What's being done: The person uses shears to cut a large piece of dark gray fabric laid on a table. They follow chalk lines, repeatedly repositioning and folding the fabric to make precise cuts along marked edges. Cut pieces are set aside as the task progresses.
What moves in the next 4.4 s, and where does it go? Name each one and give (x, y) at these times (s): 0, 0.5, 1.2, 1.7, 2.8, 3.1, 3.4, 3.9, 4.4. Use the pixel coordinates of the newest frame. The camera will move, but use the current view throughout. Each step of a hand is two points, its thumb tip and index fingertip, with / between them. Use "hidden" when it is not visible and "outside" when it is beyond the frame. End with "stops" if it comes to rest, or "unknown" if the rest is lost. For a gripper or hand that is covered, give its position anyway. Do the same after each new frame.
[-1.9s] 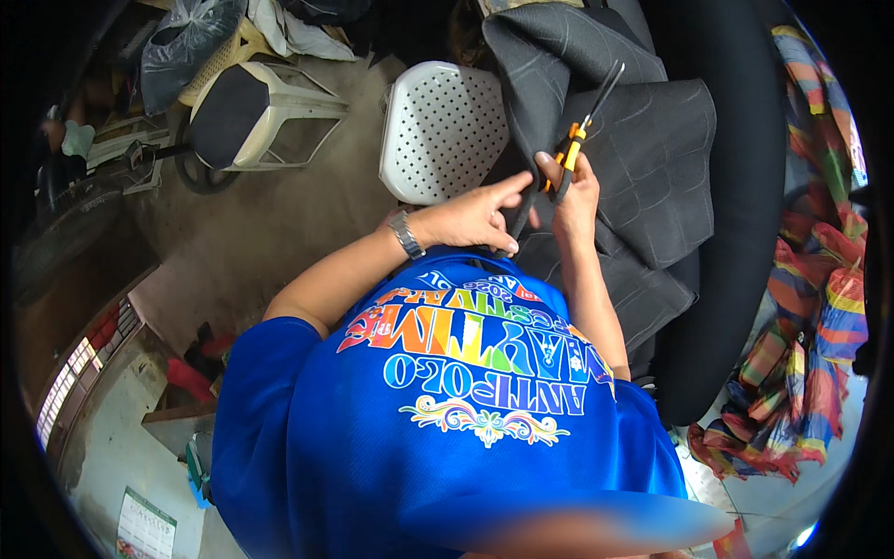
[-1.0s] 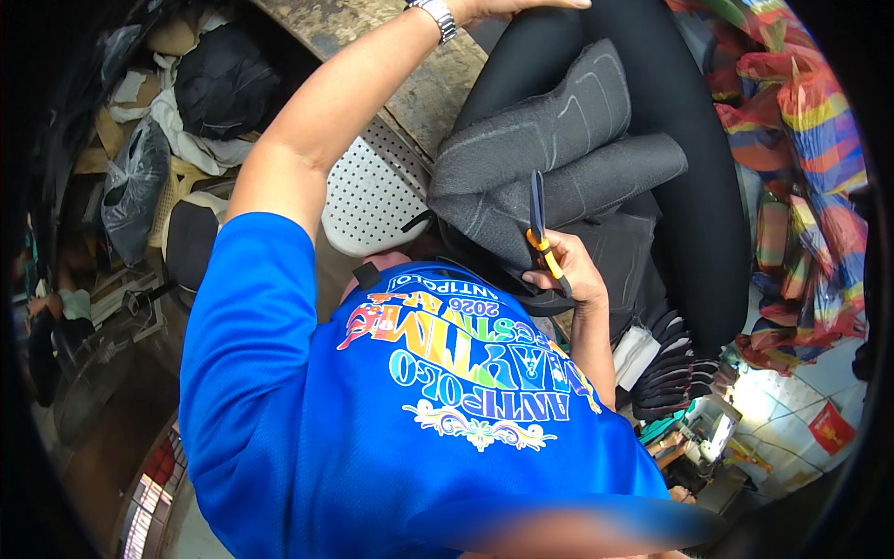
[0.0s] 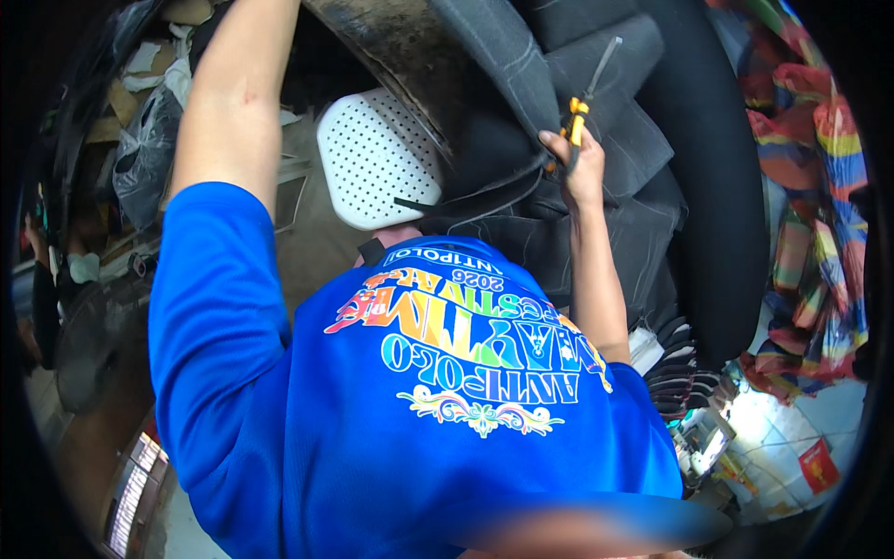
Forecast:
yellow and black shears: (580, 108) (510, 65) (517, 200) (456, 159) (444, 132) (433, 115) (417, 114) (435, 115) (408, 98)
large chalk-marked gray fabric sheet: (587, 119) (561, 88) (535, 98) (526, 96) (521, 80) (513, 70) (505, 62) (497, 52) (495, 47)
long thin gray fabric strip: (482, 203) (476, 163) (440, 169) (425, 169) (435, 173) (430, 169) (427, 167) (420, 160) (438, 162)
left hand: outside (477, 124)/(477, 120) (441, 132)/(440, 131) (425, 142)/(427, 144) (434, 154)/(435, 158) (432, 155)/(433, 158) (429, 153)/(428, 155) (423, 156)/(421, 160) (439, 161)/(436, 166)
right hand: (542, 134)/(551, 128) (489, 96)/(504, 103) (546, 227)/(532, 233) (476, 183)/(471, 201) (458, 149)/(473, 173) (446, 126)/(462, 151) (435, 113)/(456, 145) (450, 108)/(472, 154) (422, 93)/(446, 141)

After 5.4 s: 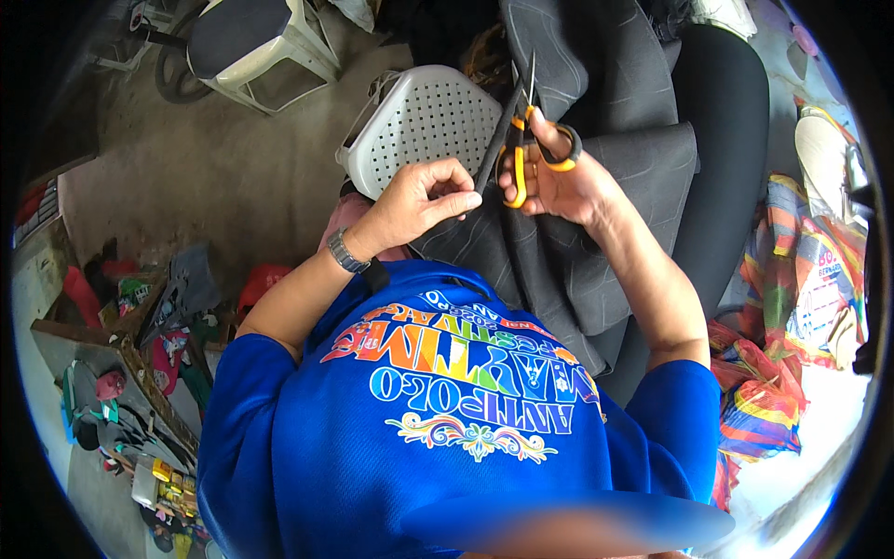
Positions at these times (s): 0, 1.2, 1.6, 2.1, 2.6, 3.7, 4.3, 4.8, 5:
yellow and black shears: (527, 112) (528, 110) (531, 109) (522, 110) (511, 107) (508, 94) (502, 75) (504, 68) (503, 60)
large chalk-marked gray fabric sheet: (608, 168) (606, 168) (604, 168) (593, 163) (589, 158) (585, 156) (587, 154) (590, 148) (586, 143)
long thin gray fabric strip: (475, 193) (457, 204) (448, 202) (450, 209) (446, 184) (473, 100) stops
left hand: (476, 200)/(467, 201) (458, 212)/(448, 213) (447, 209)/(438, 209) (453, 184)/(451, 163) (508, 63)/(486, 73) (496, 76)/(482, 92) (491, 83)/(476, 99) (486, 90)/(471, 108) (483, 91)/(468, 109)
right hand: (542, 109)/(512, 168) (537, 118)/(513, 161) (539, 118)/(508, 154) (523, 124)/(516, 153) (509, 122)/(502, 145) (513, 103)/(502, 132) (514, 77)/(488, 114) (511, 71)/(498, 104) (513, 62)/(500, 92)

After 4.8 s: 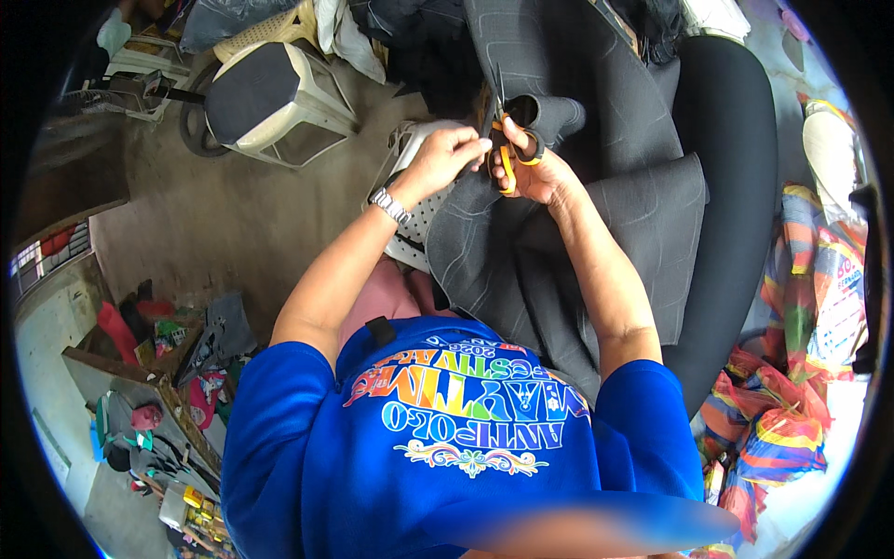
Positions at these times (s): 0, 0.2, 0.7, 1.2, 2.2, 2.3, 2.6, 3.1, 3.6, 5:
yellow and black shears: (501, 119) (499, 111) (499, 95) (494, 78) (491, 32) (491, 29) (485, 23) (485, 47) (665, 286) (647, 473)
large chalk-marked gray fabric sheet: (594, 189) (589, 185) (589, 179) (587, 182) (575, 184) (575, 183) (571, 180) (581, 210) stops
long thin gray fabric strip: (479, 151) (477, 153) (470, 152) (463, 162) (478, 190) (478, 189) (481, 201) (429, 156) (633, 259) (719, 360)
left hand: (486, 143)/(474, 161) (484, 145)/(471, 164) (476, 155)/(464, 174) (471, 167)/(459, 186) (483, 207)/(469, 226) (484, 208)/(470, 227) (486, 224)/(471, 241) (441, 186)/(448, 195) (571, 82)/(580, 90) (743, 242)/(751, 211)
right hand: (508, 122)/(500, 155) (508, 113)/(500, 143) (504, 97)/(502, 129) (501, 77)/(496, 110) (486, 41)/(492, 75) (485, 38)/(492, 72) (482, 30)/(489, 59) (477, 74)/(456, 82) (604, 319)/(611, 299) (638, 458)/(634, 474)

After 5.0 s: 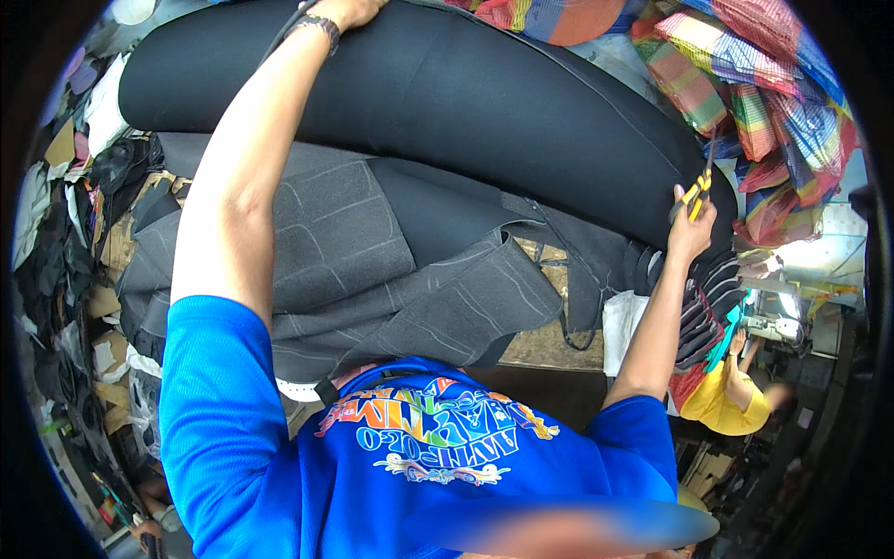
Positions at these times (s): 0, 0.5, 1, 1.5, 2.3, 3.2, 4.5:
yellow and black shears: (704, 182) (580, 243) (459, 256) (461, 244) (400, 346) (379, 371) (362, 399)
large chalk-marked gray fabric sheet: (363, 273) (363, 273) (371, 272) (399, 250) (387, 251) (317, 279) (354, 314)
long thin gray fabric strip: (538, 49) (240, 214) stops
gray fabric panel: hidden hidden hidden hidden (390, 371) (368, 397) (370, 423)
left hand: outside (338, 67)/(316, 66) (245, 238)/(237, 227) (282, 315)/(275, 314) (353, 369)/(349, 367) (334, 409)/(337, 405) (341, 422)/(345, 415)
right hand: (676, 188)/(698, 198) (546, 269)/(575, 256) (452, 291)/(481, 267) (476, 264)/(478, 252) (417, 367)/(425, 355) (394, 380)/(407, 366) (384, 405)/(388, 390)

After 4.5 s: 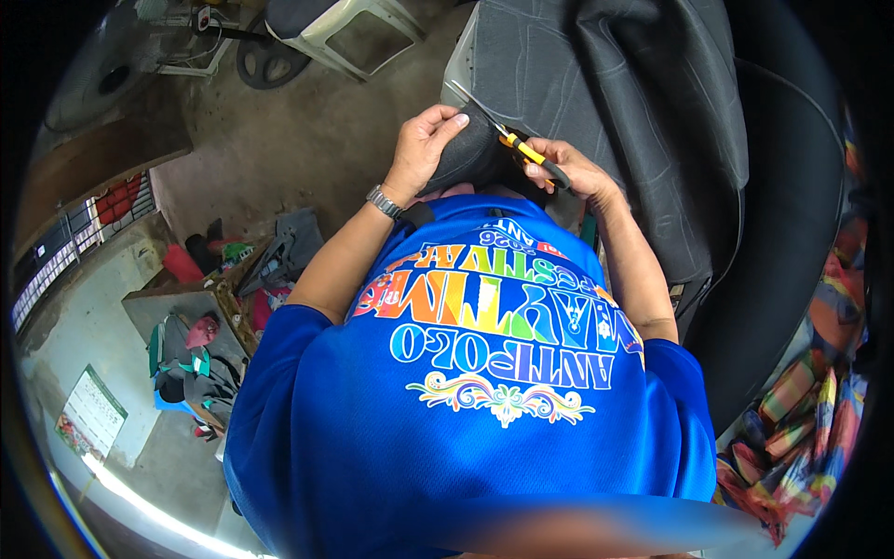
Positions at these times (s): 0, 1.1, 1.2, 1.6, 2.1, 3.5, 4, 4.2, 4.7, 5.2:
yellow and black shears: (508, 137) (582, 116) (583, 117) (529, 13) outside outside (521, 33) (508, 97) (629, 232) (787, 376)
large chalk-marked gray fabric sheet: (629, 119) (626, 13) (626, 13) (626, 13) (626, 13) (626, 13) (626, 13) (626, 13) (677, 211) (688, 262)
gray fabric panel: (468, 154) (486, 130) (486, 132) (445, 59) (412, 26) (418, 1) (383, 2) (367, 18) (378, 8) (378, 8)
beige plastic stool with dark seat: (328, 21) outside outside (393, 21) stops
left hand: (460, 116)/(466, 118) (318, 29)/(335, 37) (318, 29)/(334, 32) (396, 49)/(415, 47) (452, 178)/(460, 155) (403, 26)/(391, 17) outside outside (544, 229)/(539, 231) (593, 172)/(593, 166)
right hand: (522, 168)/(527, 166) (537, 166)/(547, 142) (536, 168)/(540, 135) (485, 61)/(493, 56) outside outside (487, 59)/(502, 57) (484, 124)/(506, 124) (633, 249)/(660, 241) (753, 349)/(764, 352)

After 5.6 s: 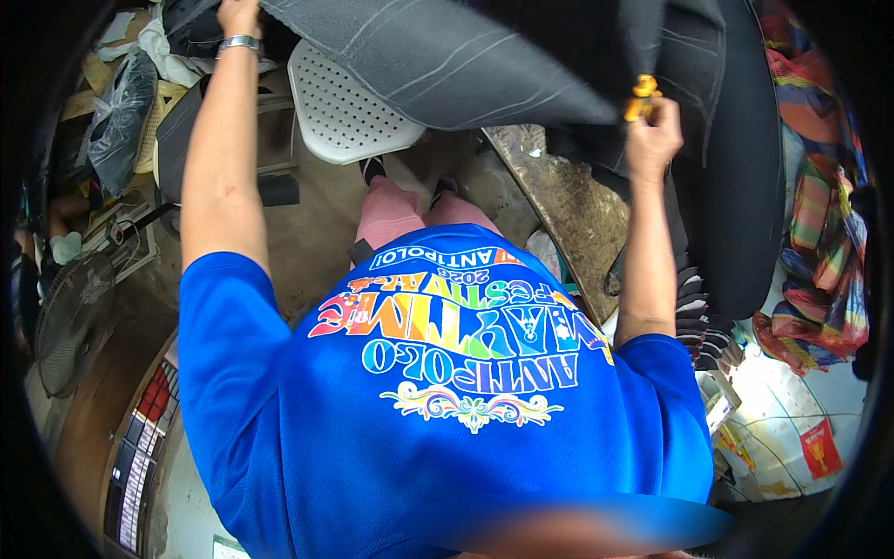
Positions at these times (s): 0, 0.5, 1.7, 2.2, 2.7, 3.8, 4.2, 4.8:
yellow and black shears: (644, 89) (620, 89) (545, 92) (547, 75) (504, 16) outside (588, 15) (563, 117)
large chalk-marked gray fabric sheet: (489, 56) (448, 55) (470, 81) (472, 59) (461, 52) (483, 65) (504, 85) (540, 100)
left hand: outside (409, 110)/(416, 80) outside outside outside outside outside outside
right hand: (636, 101)/(648, 102) (595, 106)/(613, 95) (530, 112)/(561, 92) (546, 103)/(572, 87) (537, 31)/(536, 4) (561, 7)/outside (602, 40)/(613, 27) (565, 142)/(584, 143)

